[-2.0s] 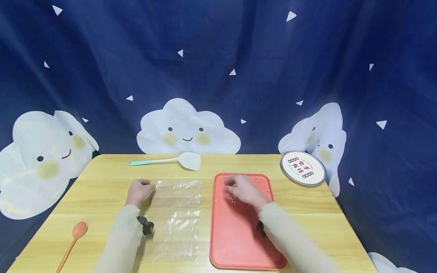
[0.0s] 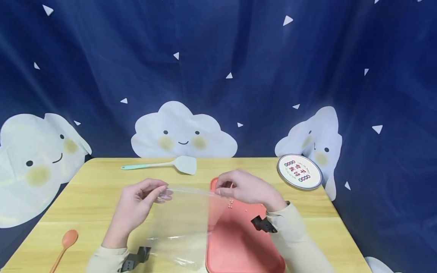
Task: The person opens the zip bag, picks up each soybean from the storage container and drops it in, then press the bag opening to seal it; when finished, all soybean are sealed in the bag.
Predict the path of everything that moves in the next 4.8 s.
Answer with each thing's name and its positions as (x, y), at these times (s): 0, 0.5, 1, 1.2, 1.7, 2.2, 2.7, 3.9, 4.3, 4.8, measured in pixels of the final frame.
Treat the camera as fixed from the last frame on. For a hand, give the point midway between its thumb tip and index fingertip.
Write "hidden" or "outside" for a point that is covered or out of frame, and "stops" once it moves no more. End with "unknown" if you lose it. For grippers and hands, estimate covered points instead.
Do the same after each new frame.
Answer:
clear plastic zip bag: (182, 226) (201, 230) (204, 232) (206, 232) (207, 236) (209, 236) (210, 236) (212, 237) (214, 231) (206, 232)
left hand: (164, 188) (187, 195) (201, 193) (204, 192) (217, 208) (214, 208) (212, 209) (210, 218) (214, 234) (209, 221)
right hand: (214, 194) (223, 199) (227, 208) (227, 209) (223, 210) (221, 209) (220, 205) (216, 194) (216, 186) (210, 192)

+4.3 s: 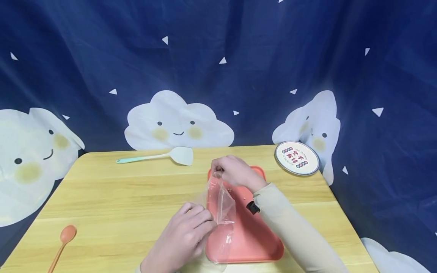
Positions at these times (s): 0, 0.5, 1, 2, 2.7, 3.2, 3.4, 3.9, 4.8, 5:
clear plastic zip bag: (212, 221) (205, 222) (195, 222) (176, 209) (175, 214) stops
soybean: hidden hidden hidden (245, 198) (245, 199) (236, 192) (222, 183) (182, 186) hidden hidden
left hand: (212, 226) (206, 212) (170, 205) (142, 194) (155, 201) stops
right hand: (213, 177) (207, 183) (203, 183) (243, 189) (242, 198) (235, 193) (220, 185) (180, 186) (213, 179) (226, 185)

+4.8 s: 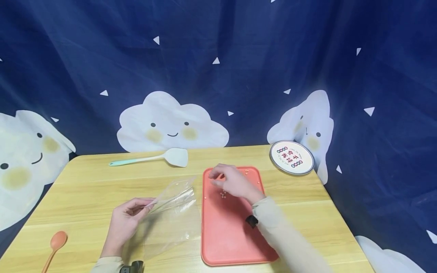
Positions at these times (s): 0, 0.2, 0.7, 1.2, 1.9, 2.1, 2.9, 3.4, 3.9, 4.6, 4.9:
soybean: hidden hidden (225, 191) (227, 190) (199, 179) (184, 183) hidden hidden hidden hidden hidden
right hand: (208, 181) (221, 186) (223, 192) (224, 191) (197, 181) (183, 185) (176, 186) (214, 181) (222, 192) stops

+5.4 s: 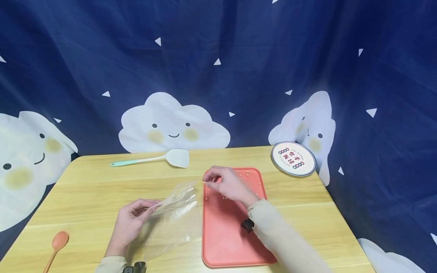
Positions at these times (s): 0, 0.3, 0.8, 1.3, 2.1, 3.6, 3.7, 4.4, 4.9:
soybean: (203, 182) (186, 187) (177, 195) hidden hidden hidden hidden hidden hidden
soybean: hidden hidden hidden hidden (223, 193) (214, 180) (208, 180) (178, 191) hidden
right hand: (202, 184) (185, 188) (175, 195) (189, 186) (221, 192) (213, 182) (206, 182) (177, 192) (182, 187)

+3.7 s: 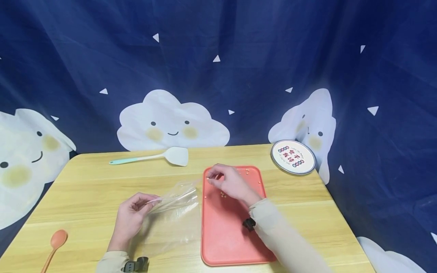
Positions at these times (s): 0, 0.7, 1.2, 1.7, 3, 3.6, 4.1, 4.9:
soybean: (207, 179) (177, 189) hidden hidden hidden hidden hidden hidden
soybean: hidden hidden hidden hidden (224, 196) (217, 187) (191, 186) hidden
right hand: (205, 181) (175, 190) (181, 186) (207, 184) (225, 197) (215, 188) (190, 187) (175, 190)

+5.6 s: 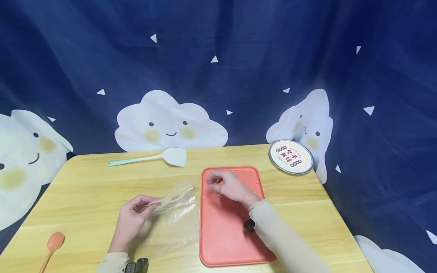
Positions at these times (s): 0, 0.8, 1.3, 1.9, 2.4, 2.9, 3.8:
soybean: hidden (221, 195) (220, 194) (208, 183) (184, 185) hidden hidden
right hand: (205, 186) (219, 196) (220, 194) (206, 185) (182, 186) (180, 188) (216, 194)

